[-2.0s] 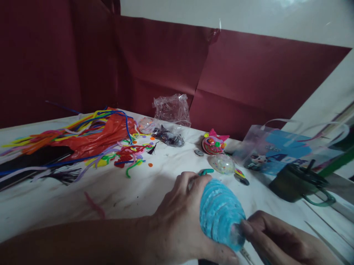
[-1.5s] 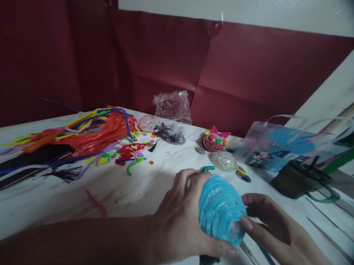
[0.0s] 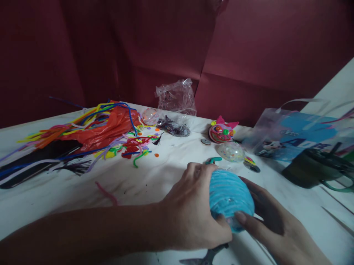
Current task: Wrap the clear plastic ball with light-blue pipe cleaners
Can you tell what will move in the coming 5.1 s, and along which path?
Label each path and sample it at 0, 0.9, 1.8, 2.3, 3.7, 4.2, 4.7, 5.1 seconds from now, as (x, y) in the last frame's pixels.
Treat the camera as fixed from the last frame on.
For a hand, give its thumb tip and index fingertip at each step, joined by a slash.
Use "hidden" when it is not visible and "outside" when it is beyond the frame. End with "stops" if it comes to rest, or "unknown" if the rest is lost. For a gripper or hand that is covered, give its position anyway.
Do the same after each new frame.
plastic ball wrapped in light-blue pipe cleaners: (231, 199) (229, 200) (228, 201) (224, 193) (224, 197) (222, 195) (222, 195) (232, 191)
left hand: (224, 224)/(220, 172) (224, 222)/(220, 172) (228, 228)/(220, 170) (226, 216)/(213, 164) (203, 171)/(204, 177) (188, 164)/(191, 166) (185, 160)/(194, 156) (187, 165)/(195, 167)
right hand: (233, 205)/(231, 179) (228, 203)/(232, 179) (227, 207)/(230, 180) (235, 220)/(238, 185) (240, 191)/(235, 174) (238, 188)/(232, 175) (238, 188)/(233, 176) (250, 184)/(244, 174)

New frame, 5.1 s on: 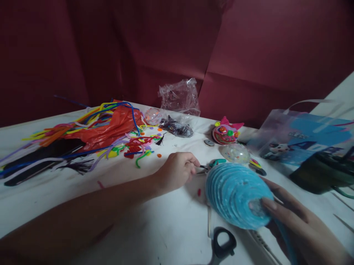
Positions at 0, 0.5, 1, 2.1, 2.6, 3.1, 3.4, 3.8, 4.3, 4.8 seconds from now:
plastic ball wrapped in light-blue pipe cleaners: (238, 195) (245, 191) (254, 192) (239, 208) (237, 212) (233, 214) (233, 216) (233, 216) (229, 212) (227, 209)
left hand: (191, 166)/(198, 169) (217, 207)/(218, 193) (184, 151)/(183, 160) (242, 223)/(239, 178) (237, 215)/(240, 189) (235, 229)/(233, 189) (234, 231)/(230, 189) (236, 236)/(228, 190) (230, 230)/(223, 186) (229, 228)/(226, 177)
right hand: (258, 189)/(251, 177) (267, 186)/(256, 172) (278, 185)/(256, 169) (254, 199)/(244, 184) (245, 201)/(240, 189) (238, 208)/(236, 190) (233, 212)/(235, 190) (231, 213)/(236, 190) (245, 207)/(231, 187) (242, 210)/(237, 187)

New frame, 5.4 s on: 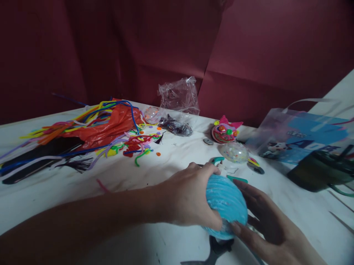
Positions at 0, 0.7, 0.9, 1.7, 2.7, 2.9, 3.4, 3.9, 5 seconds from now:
plastic ball wrapped in light-blue pipe cleaners: (226, 205) (225, 206) (224, 205) (220, 198) (223, 200) (223, 203) (223, 203) (220, 204) (195, 181)
left hand: (228, 230)/(224, 176) (226, 231)/(226, 177) (228, 229)/(226, 173) (223, 207)/(216, 170) (226, 211)/(217, 175) (228, 214)/(214, 179) (228, 214)/(219, 174) (224, 212)/(213, 177) (195, 172)/(194, 163)
right hand: (230, 214)/(235, 184) (231, 210)/(233, 183) (230, 208)/(236, 181) (234, 198)/(234, 181) (237, 202)/(234, 182) (236, 203)/(234, 182) (236, 205)/(232, 181) (233, 200)/(228, 180) (254, 205)/(249, 212)

